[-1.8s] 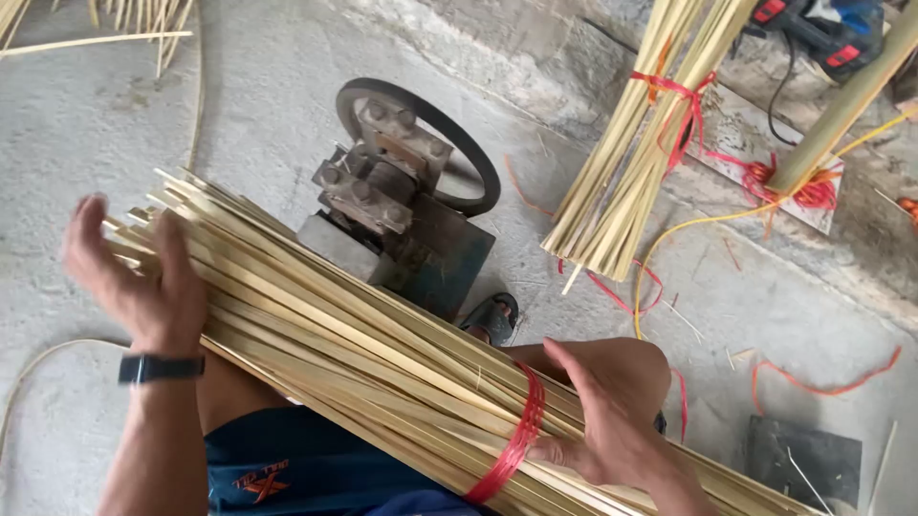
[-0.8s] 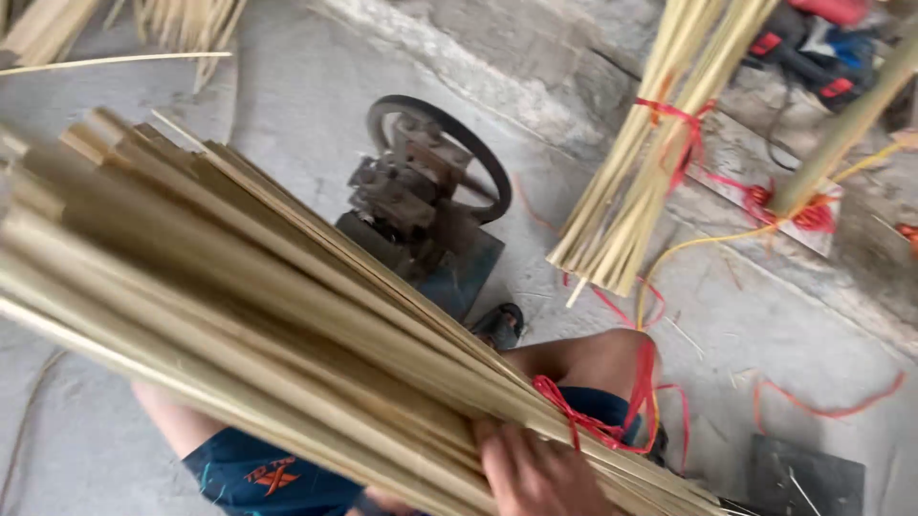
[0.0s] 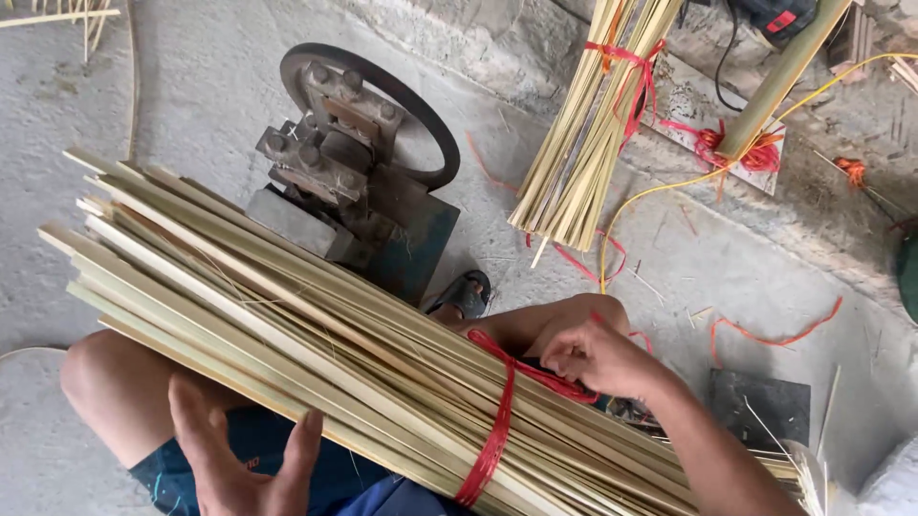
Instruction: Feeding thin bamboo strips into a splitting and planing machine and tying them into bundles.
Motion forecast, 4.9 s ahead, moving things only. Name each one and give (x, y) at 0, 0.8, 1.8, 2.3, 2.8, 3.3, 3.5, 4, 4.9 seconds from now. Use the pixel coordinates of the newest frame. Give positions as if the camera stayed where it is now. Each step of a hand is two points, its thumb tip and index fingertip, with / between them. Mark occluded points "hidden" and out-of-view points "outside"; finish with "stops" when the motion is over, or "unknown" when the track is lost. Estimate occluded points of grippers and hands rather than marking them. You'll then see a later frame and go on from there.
large bundle of bamboo strips: (416, 380) (405, 396) (411, 397) (414, 376) (404, 362) (323, 359) (313, 356) (322, 358) (326, 364)
red plastic tie string: (508, 384) (519, 399) (526, 387) hidden hidden hidden hidden hidden hidden
thin bamboo strip: hidden hidden hidden hidden hidden hidden hidden (522, 276) (424, 257)
left hand: (307, 413)/(192, 398) (459, 381)/(433, 357) (462, 365)/(446, 326) (486, 347)/(454, 325) (460, 389)/(457, 352) (178, 207)/(161, 176) (129, 214)/(78, 173) (149, 186)/(124, 171) (174, 144)/(121, 118)
right hand: (552, 370)/(545, 368) (540, 382)/(568, 394) (547, 465)/(550, 452) unknown

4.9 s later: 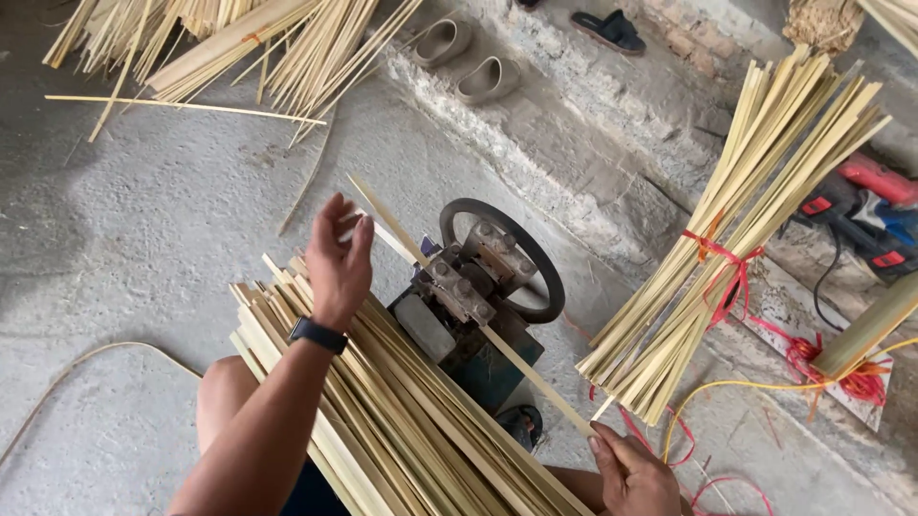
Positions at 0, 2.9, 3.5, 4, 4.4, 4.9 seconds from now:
bunch of split bamboo strips: hidden hidden hidden (316, 134) (305, 176) (333, 154)
thin bamboo strip: (509, 354) (308, 142) (330, 125) hidden hidden hidden
thin bamboo strip: hidden (571, 418) (497, 329) hidden hidden hidden
left hand: (368, 217)/(341, 189) (368, 194)/(373, 197) (386, 190)/(394, 194) (385, 194)/(397, 197) (340, 200)/(358, 195) (355, 207)/(379, 204)
right hand: (596, 443)/(597, 426) (649, 500)/(651, 482) (499, 431)/(506, 428) (527, 461)/(528, 457) (526, 459)/(528, 457) (627, 511)/(642, 487)

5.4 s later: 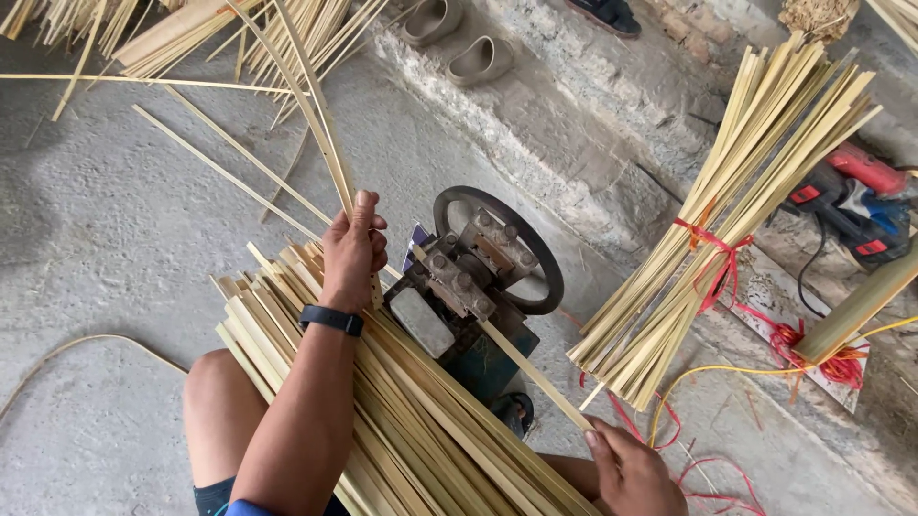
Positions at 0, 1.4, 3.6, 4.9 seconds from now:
bunch of split bamboo strips: (324, 140) (292, 143) (294, 138) (322, 144)
left hand: (364, 198)/(380, 204) (336, 181)/(357, 182) (341, 175)/(350, 188) (364, 183)/(374, 187)
right hand: (597, 439)/(595, 424) (614, 491)/(607, 471) (647, 482)/(651, 466) (666, 483)/(669, 469)

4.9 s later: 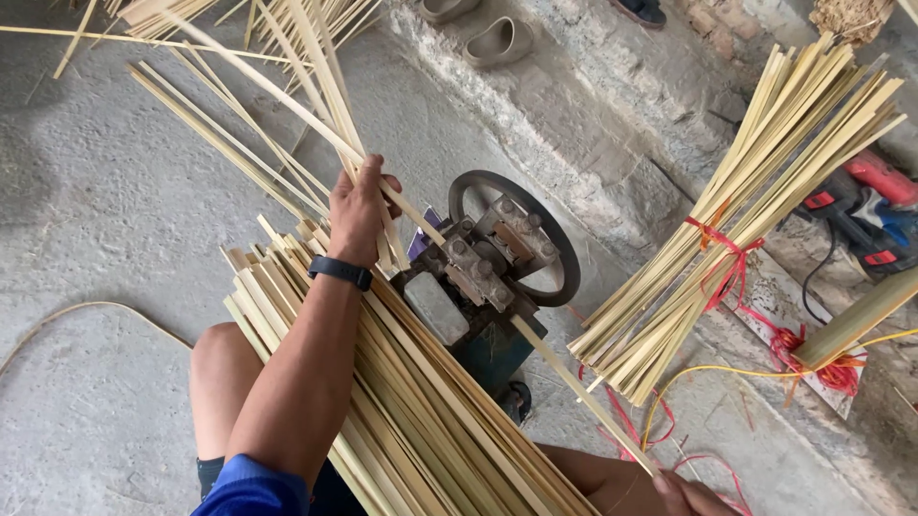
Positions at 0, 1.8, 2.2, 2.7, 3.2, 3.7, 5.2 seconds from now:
bunch of split bamboo strips: (333, 115) (289, 110) (320, 103) (350, 100) (345, 102) (288, 109) (286, 112)
thin bamboo strip: hidden hidden (562, 391) (495, 310) (338, 116) hidden hidden
thin bamboo strip: hidden hidden hidden hidden (519, 408) (559, 380) hidden
left hand: (374, 159)/(383, 164) (350, 154)/(352, 164) (386, 161)/(369, 161) (398, 165)/(396, 169) (393, 162)/(395, 165) (347, 148)/(351, 159) (349, 150)/(349, 163)

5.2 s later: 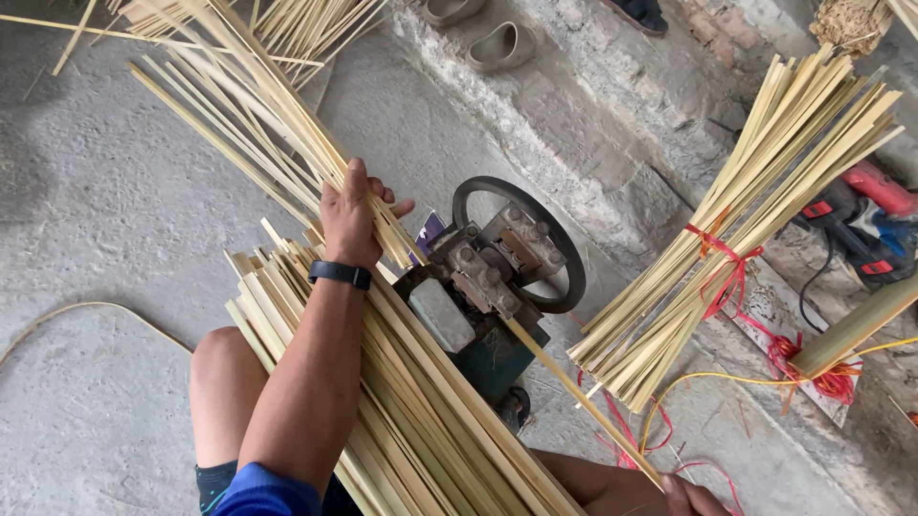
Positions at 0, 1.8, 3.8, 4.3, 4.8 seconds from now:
bunch of split bamboo strips: (298, 122) (305, 121) outside outside outside
left hand: (359, 160)/(359, 172) (367, 156)/(361, 164) outside outside (160, 475)/(135, 491)
right hand: (676, 481)/(671, 481) (641, 486)/(653, 469) unknown

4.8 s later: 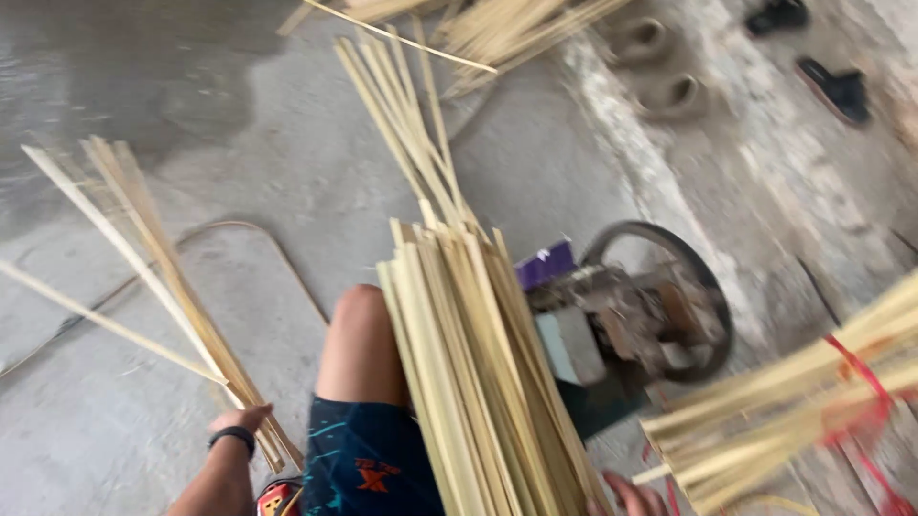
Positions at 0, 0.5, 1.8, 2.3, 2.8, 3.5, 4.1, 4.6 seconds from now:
bunch of split bamboo strips: (179, 308) (287, 327) stops
thin bamboo strip: hidden (525, 373) (627, 408) (563, 258) (494, 156) (554, 141) (557, 144) (521, 142)
thin bamboo strip: hidden hidden hidden hidden outside (640, 402) (533, 168) (516, 130)
thin bamboo strip: hidden hidden hidden hidden hidden hidden outside (654, 463)
left hand: (265, 397)/(243, 402) (494, 197)/(491, 170) (562, 226)/(565, 216) (563, 234)/(565, 216) (539, 219)/(548, 207) (567, 221)/(569, 234) (565, 218)/(572, 226) (542, 212)/(546, 220)
right hand: (594, 497)/(610, 474) (569, 473)/(577, 456) outside/(676, 507) outside outside (592, 501)/(593, 496) outside outside/(687, 510)

